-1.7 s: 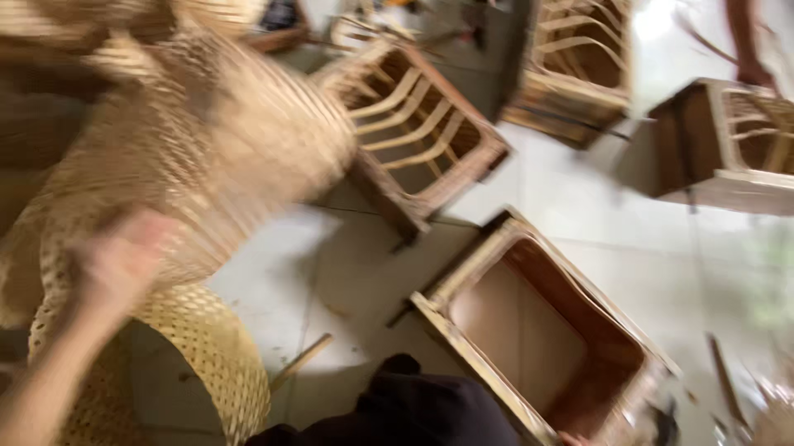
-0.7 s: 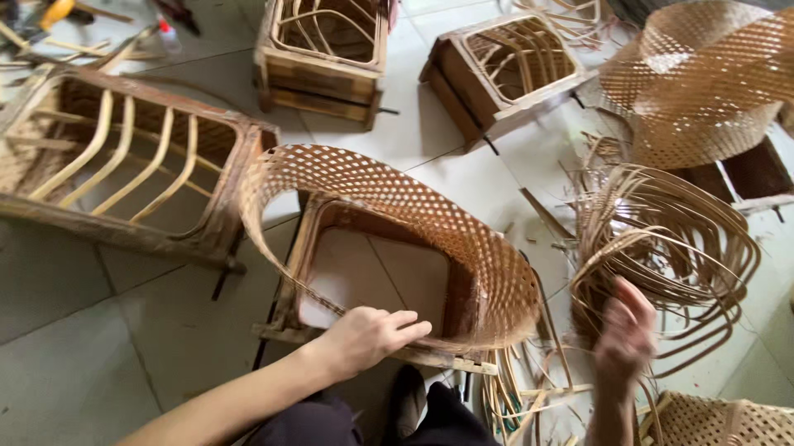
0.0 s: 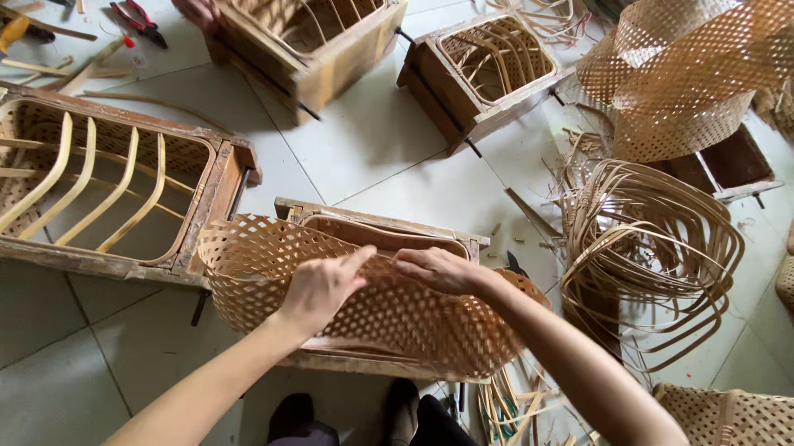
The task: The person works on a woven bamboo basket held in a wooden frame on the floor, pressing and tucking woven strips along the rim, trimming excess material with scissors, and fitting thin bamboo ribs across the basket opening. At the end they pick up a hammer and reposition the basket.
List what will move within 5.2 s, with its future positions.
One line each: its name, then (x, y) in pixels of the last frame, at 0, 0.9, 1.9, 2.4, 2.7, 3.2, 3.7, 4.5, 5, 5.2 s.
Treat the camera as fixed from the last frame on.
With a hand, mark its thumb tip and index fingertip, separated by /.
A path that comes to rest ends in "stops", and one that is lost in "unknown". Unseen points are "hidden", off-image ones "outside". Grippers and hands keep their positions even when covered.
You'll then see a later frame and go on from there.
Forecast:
woven bamboo band: (372, 304) (380, 251) (405, 290) (390, 290) (385, 289) (386, 286) (379, 287) (368, 294) (373, 294) (374, 298)
left hand: (367, 283)/(372, 254) (245, 257)/(230, 215) (311, 288)/(306, 252) (320, 263)/(294, 262) (348, 279)/(315, 247) (363, 282)/(367, 276) (370, 289)/(369, 285) (391, 328)/(389, 320) (315, 232)/(312, 197) (308, 229)/(309, 206)
right hand: (399, 270)/(400, 269) (405, 270)/(401, 264) (422, 296)/(411, 280) (382, 284)/(381, 286) (375, 285)/(375, 286) (391, 291)/(384, 274) (463, 315)/(465, 295) (444, 315)/(453, 293) (380, 264)/(379, 251) (380, 269)/(376, 268)

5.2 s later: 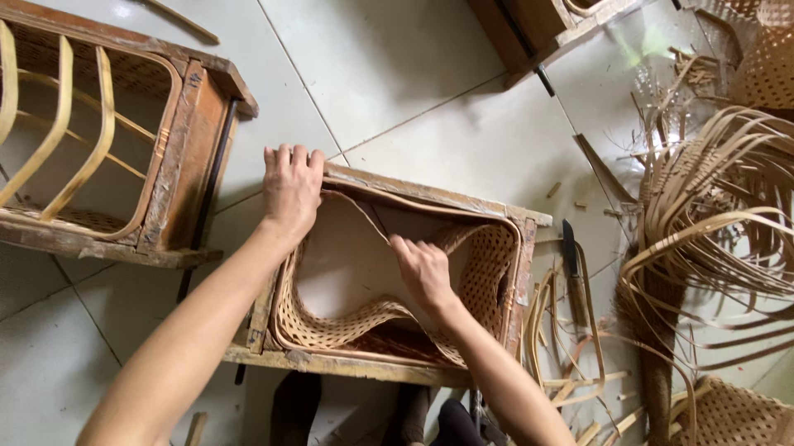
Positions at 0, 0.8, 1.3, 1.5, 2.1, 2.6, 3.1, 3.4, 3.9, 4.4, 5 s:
left hand: (312, 190)/(312, 162) (414, 392)/(417, 332) (411, 339)/(415, 340) (410, 320)/(412, 317) (389, 301)/(395, 294) (407, 329)/(412, 329) (422, 260)/(418, 241) (406, 248)/(396, 249) (402, 250)/(403, 228) (312, 393)/(294, 337) (386, 389)/(400, 343)
right hand: (403, 242)/(398, 241) (509, 245)/(522, 194) (508, 248)/(517, 195) (510, 247)/(517, 195) (512, 246)/(517, 195) (510, 246)/(517, 195) (504, 247)/(524, 192) (513, 244)/(526, 191) (485, 235)/(507, 195) (415, 293)/(410, 280) (380, 341)/(366, 330)

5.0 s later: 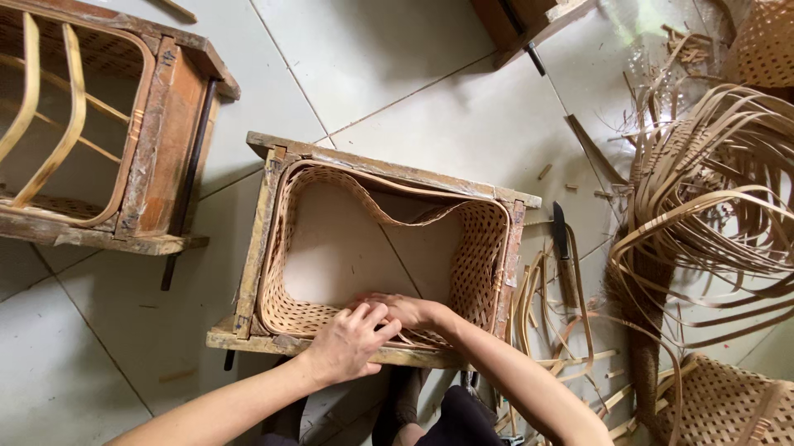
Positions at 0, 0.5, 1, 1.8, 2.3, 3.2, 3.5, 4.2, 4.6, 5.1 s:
left hand: (378, 369)/(392, 324) (407, 315)/(402, 256) (413, 221)/(426, 166) (368, 324)/(381, 318) (418, 228)/(424, 161) (412, 216)/(419, 170) (410, 216)/(420, 170) (396, 225)/(385, 225) (398, 267)/(408, 238) (367, 316)/(382, 306)
right hand: (373, 323)/(359, 313) (370, 282)/(363, 273) (381, 231)/(378, 220) (467, 376)/(466, 340) (309, 369)/(312, 309) (379, 233)/(377, 220) (376, 225)/(375, 217) (477, 214)/(480, 207) (456, 284)/(460, 261) (469, 364)/(464, 347)

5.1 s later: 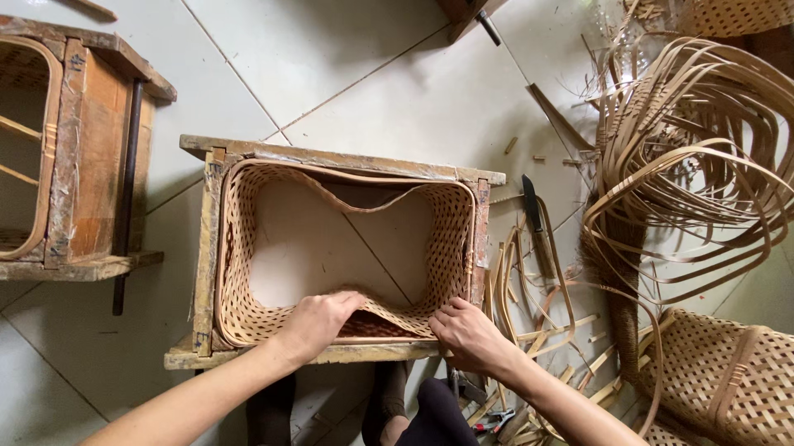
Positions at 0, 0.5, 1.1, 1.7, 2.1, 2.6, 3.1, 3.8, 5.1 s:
woven bamboo band: (345, 254) (347, 256) (348, 258) (350, 259) (351, 254) (348, 256) (345, 258) (311, 265) (346, 256)
bent bamboo rim strip: (558, 264) (558, 264) (558, 264) (558, 264) (558, 264) (558, 264) (558, 264) (550, 267) (375, 248)
left hand: (344, 309)/(359, 298) (386, 236)/(383, 171) (383, 203)/(369, 161) (375, 175)/(370, 162) (374, 164)/(373, 157) (340, 361)/(358, 314) (335, 364)/(355, 335) (314, 377)/(339, 332) (384, 323)/(389, 315)
right hand: (453, 344)/(447, 328) (383, 291)/(376, 281) (355, 210)/(350, 205) (356, 197)/(347, 191) (344, 270)/(328, 262) (337, 312)/(318, 310) (329, 285)/(320, 268) (556, 308)/(576, 298) (445, 198)/(446, 191)

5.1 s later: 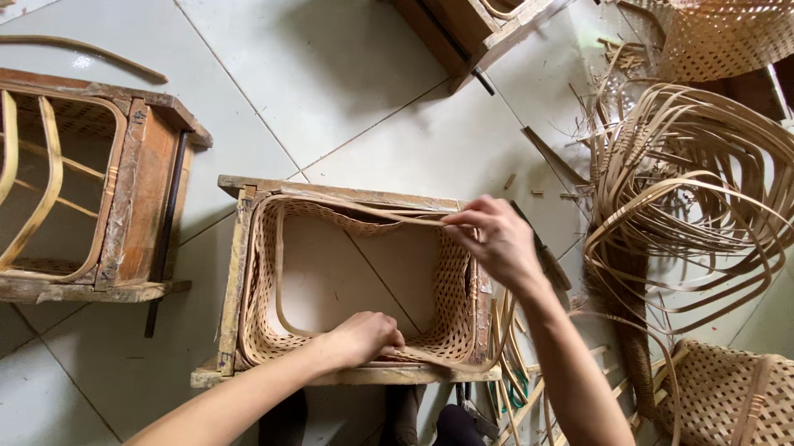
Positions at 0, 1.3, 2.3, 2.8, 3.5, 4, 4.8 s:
bent bamboo rim strip: (385, 279) (370, 280) (369, 287) (363, 287) (352, 284) stops
left hand: (394, 352)/(399, 345) (468, 303)/(470, 267) (339, 251)/(342, 245) (343, 239)/(332, 248) (292, 326)/(288, 323) (291, 326)/(283, 324) (346, 379)/(352, 364)
right hand: (448, 232)/(449, 225) (465, 264)/(465, 252) (447, 293)/(453, 276) (437, 302)/(437, 279) (374, 338)/(350, 323) (367, 318)/(358, 316) (378, 373)/(368, 360)

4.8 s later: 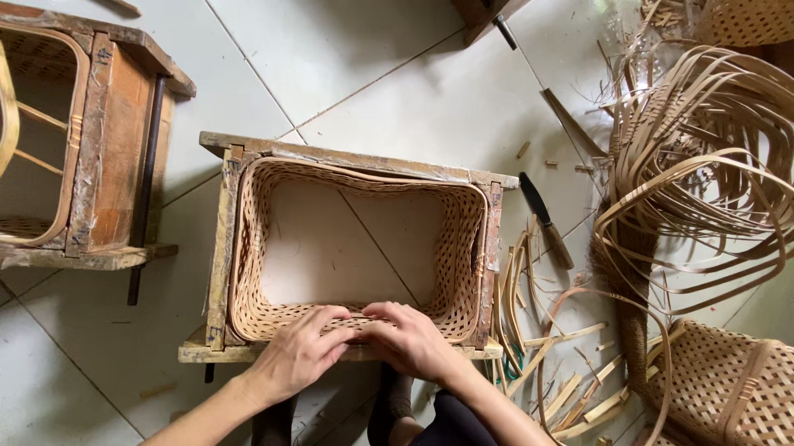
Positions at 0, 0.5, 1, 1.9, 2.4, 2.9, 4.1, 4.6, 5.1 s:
woven bamboo band: (357, 254) (358, 251) (355, 255) (362, 253) (360, 256) (350, 269) (328, 268) stops
left hand: (344, 349)/(350, 334) (352, 345)/(346, 335) (350, 350)/(345, 341) (364, 169)/(367, 170) (362, 166)/(366, 165) (350, 182)/(381, 182) (310, 206)/(334, 190) (309, 209)/(333, 187) (326, 226)/(353, 196)
right hand: (377, 345)/(367, 331) (364, 348)/(363, 334) (364, 350)/(369, 342) (397, 187)/(398, 175) (371, 209)/(368, 200) (474, 218)/(465, 205) (435, 445)/(441, 444) outside/(500, 445) (526, 310)/(531, 302)

